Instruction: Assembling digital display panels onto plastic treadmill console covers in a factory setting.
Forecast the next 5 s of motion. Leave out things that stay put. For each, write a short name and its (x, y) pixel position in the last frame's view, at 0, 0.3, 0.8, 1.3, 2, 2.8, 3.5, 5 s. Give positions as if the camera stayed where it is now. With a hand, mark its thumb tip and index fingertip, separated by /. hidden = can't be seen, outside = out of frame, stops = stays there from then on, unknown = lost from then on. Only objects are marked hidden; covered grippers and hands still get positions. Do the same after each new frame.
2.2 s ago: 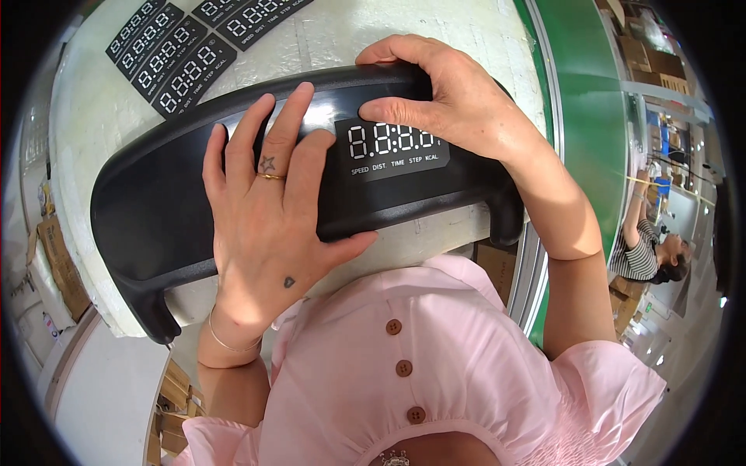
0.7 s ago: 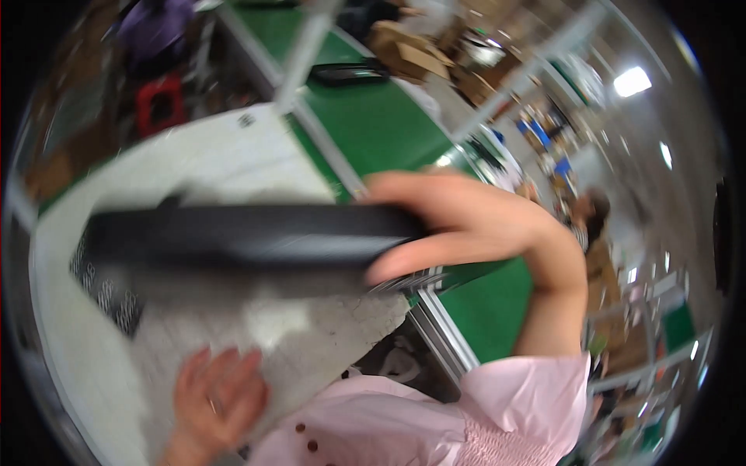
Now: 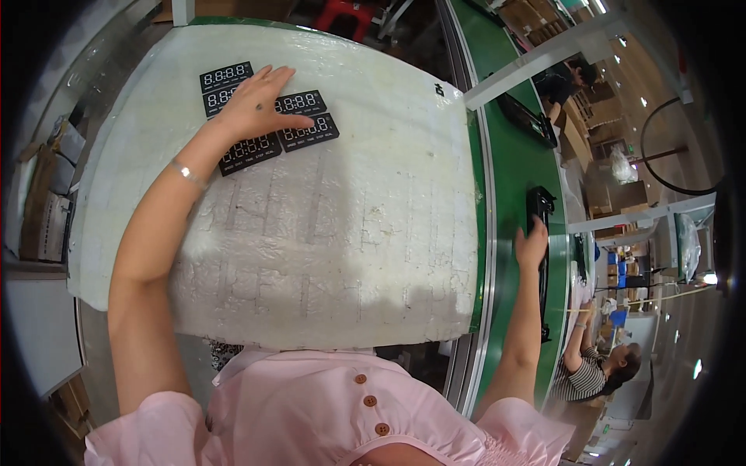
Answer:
black plastic console cover: (527, 119) (527, 119) (527, 119) (527, 119) (527, 119) (527, 119) (585, 221) (329, 248)
black digit display panel: (298, 104) (298, 104) (300, 105) (290, 105) (455, 108) (545, 129) (587, 186) (492, 230)
left hand: (304, 121)/(292, 73) (308, 123)/(292, 81) (301, 109)/(289, 98) (294, 110)/(283, 97) (257, 74)/(263, 85) (241, 85)/(239, 86) (443, 203)/(491, 183) (377, 309)/(391, 283)
right hand: (520, 228)/(532, 215) (385, 137)/(392, 113) (318, 113)/(319, 96) (314, 113)/(311, 98) (294, 111)/(302, 105) (506, 142)/(540, 140) (522, 250)/(582, 215) (508, 248)/(514, 238)

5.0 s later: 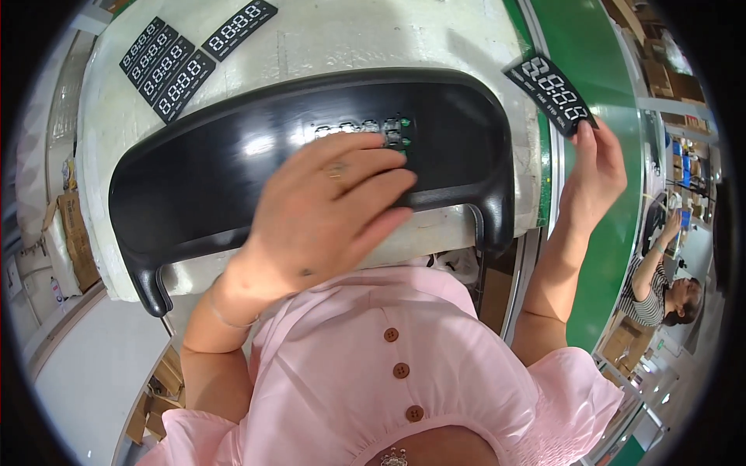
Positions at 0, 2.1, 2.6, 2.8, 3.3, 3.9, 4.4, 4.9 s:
black plastic console cover: (309, 157) (272, 177) (275, 170) (273, 171) (278, 169) (281, 168) (288, 164) (295, 161)
black digit display panel: (550, 93) (384, 131) (383, 133) (382, 134) (380, 136) (377, 140) stops
left hand: (396, 223)/(407, 185) (335, 216)/(301, 97) (331, 220)/(294, 133) (332, 224)/(295, 132) (332, 224)/(295, 133) (333, 225)/(294, 135) (328, 225)/(308, 125) (330, 229)/(309, 128)
right hand: (577, 121)/(582, 108) (429, 125)/(425, 93) (426, 130)/(422, 95) unknown

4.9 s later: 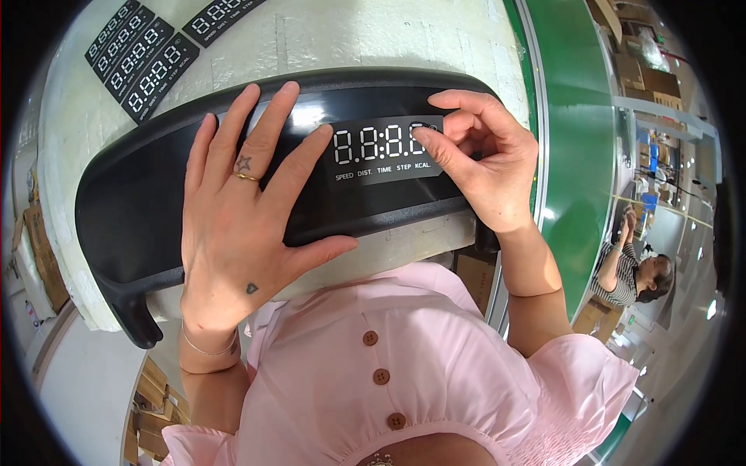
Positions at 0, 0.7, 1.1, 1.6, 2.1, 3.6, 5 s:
black plastic console cover: (297, 169) (300, 170) (301, 170) (304, 169) hidden (296, 171) (607, 91)
black digit display panel: (385, 149) (383, 152) (383, 151) (384, 150) (377, 153) (348, 153) hidden
right hand: (419, 135)/(431, 102) (416, 140)/(428, 104) (419, 137)/(436, 104) (418, 135)/(429, 105) (414, 134)/(434, 99) (319, 200)/(298, 71) (606, 141)/(622, 150)

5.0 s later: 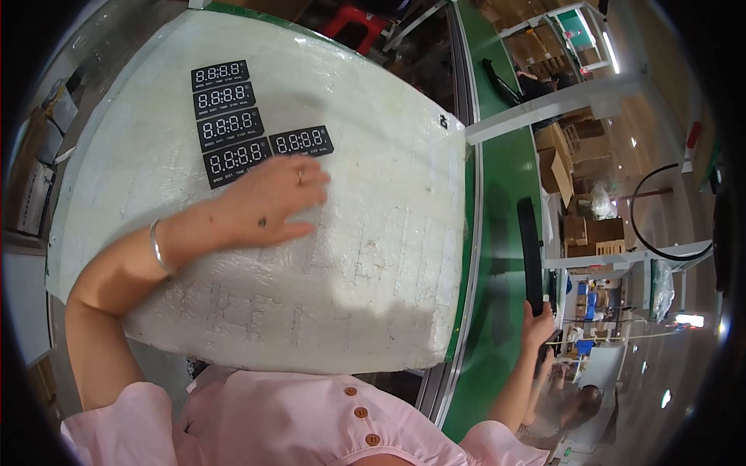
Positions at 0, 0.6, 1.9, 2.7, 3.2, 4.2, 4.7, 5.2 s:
black plastic console cover: (532, 262) (555, 247) stops
black digit display panel: (301, 142) (301, 142) (330, 134) (329, 99) (363, 78) (335, 88) (335, 89) (342, 84)
left hand: (306, 230)/(315, 205) (321, 156)/(317, 118) (308, 157)/(317, 126) (304, 152)/(313, 125) (298, 154)/(313, 125) stops
right hand: (527, 301)/(540, 306) (466, 182)/(473, 171) (356, 140)/(360, 131) (355, 113)/(354, 103) (355, 114)/(365, 97) (343, 120)/(349, 101) (344, 118)/(345, 103) (341, 122)/(350, 99)

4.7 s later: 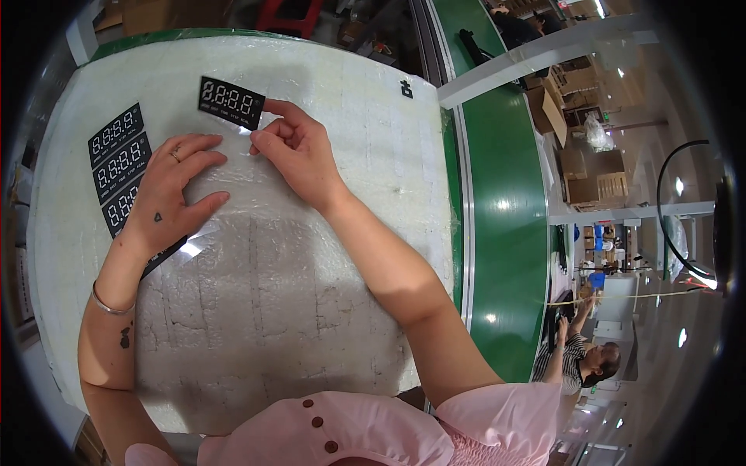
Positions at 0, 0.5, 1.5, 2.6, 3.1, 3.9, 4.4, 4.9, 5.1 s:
black digit display panel: (231, 103) (240, 92) (240, 83) (235, 83) (249, 74) (237, 83) (208, 120) (214, 101) (205, 119)
right hand: (252, 137)/(253, 111) (251, 143)/(261, 103) (252, 139)/(262, 100) (254, 138)/(260, 98) (251, 139)/(257, 102) (241, 150)/(244, 111) (236, 159)/(232, 126) (237, 156)/(230, 122) (236, 158)/(231, 119)

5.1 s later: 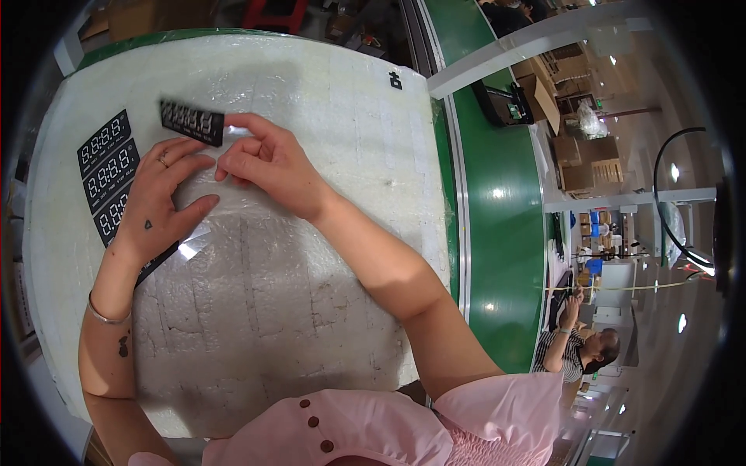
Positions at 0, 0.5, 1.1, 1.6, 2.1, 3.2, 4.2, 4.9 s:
black plastic console cover: (500, 103) (500, 103) (500, 103) (500, 103) (500, 103) (553, 360) (256, 322) (235, 324)
black digit display panel: (192, 121) (192, 120) (211, 84) (203, 90) (510, 105) (629, 332) (423, 204) (310, 319)
left hand: (202, 200)/(202, 162) (202, 199)/(203, 163) (202, 202)/(205, 162) (201, 201)/(205, 162) (190, 194)/(198, 158) (486, 342)/(511, 334) (409, 416)/(426, 375) (262, 368)/(246, 317)
right hand: (224, 159)/(218, 120) (224, 160)/(222, 116) (228, 154)/(236, 99) (229, 151)/(238, 97) (466, 147)/(512, 131) (540, 374)/(606, 351) (431, 249)/(447, 217) (357, 315)/(362, 281)

